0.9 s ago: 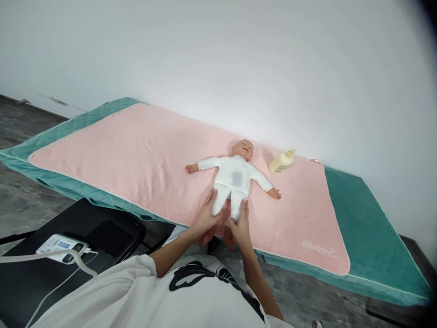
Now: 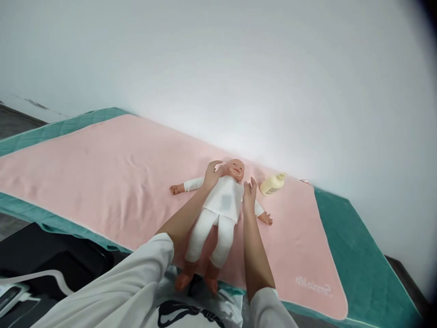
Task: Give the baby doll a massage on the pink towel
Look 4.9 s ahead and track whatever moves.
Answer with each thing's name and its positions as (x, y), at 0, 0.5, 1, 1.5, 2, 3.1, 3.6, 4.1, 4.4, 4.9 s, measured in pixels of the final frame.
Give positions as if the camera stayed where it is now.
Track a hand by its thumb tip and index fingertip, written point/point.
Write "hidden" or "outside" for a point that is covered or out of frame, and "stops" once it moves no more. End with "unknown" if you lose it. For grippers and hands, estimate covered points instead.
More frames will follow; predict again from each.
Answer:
left hand: (222, 166)/(223, 163) (234, 156)/(233, 161) (232, 160)/(227, 160) (231, 160)/(229, 160) (229, 160)/(229, 158) (234, 161)/(233, 158) (229, 160)/(232, 157) (235, 161)/(233, 158) stops
right hand: (247, 182)/(252, 177) (243, 163)/(239, 164) stops

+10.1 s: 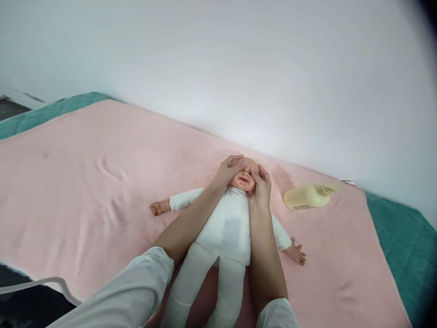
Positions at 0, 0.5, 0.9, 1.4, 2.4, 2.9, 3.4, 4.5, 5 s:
left hand: (247, 162)/(243, 157) (245, 163)/(244, 157) (239, 161)/(245, 157) (237, 161)/(243, 156) (241, 190)/(240, 155) (241, 193)/(236, 162) (239, 185)/(235, 161) (242, 188)/(236, 162) (239, 184)/(235, 162)
right hand: (253, 168)/(259, 166) (254, 167)/(259, 166) (256, 167)/(259, 165) (256, 171)/(259, 165) (241, 191)/(260, 171) (240, 189)/(261, 173) (247, 186)/(261, 172) (244, 187)/(262, 172) (248, 187)/(262, 171)

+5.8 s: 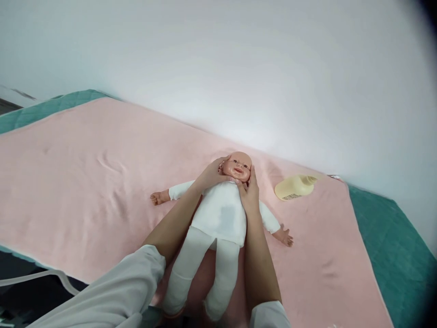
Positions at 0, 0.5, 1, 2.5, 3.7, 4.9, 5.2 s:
right hand: (237, 179)/(253, 165) (240, 178)/(253, 165) (246, 178)/(253, 165) stops

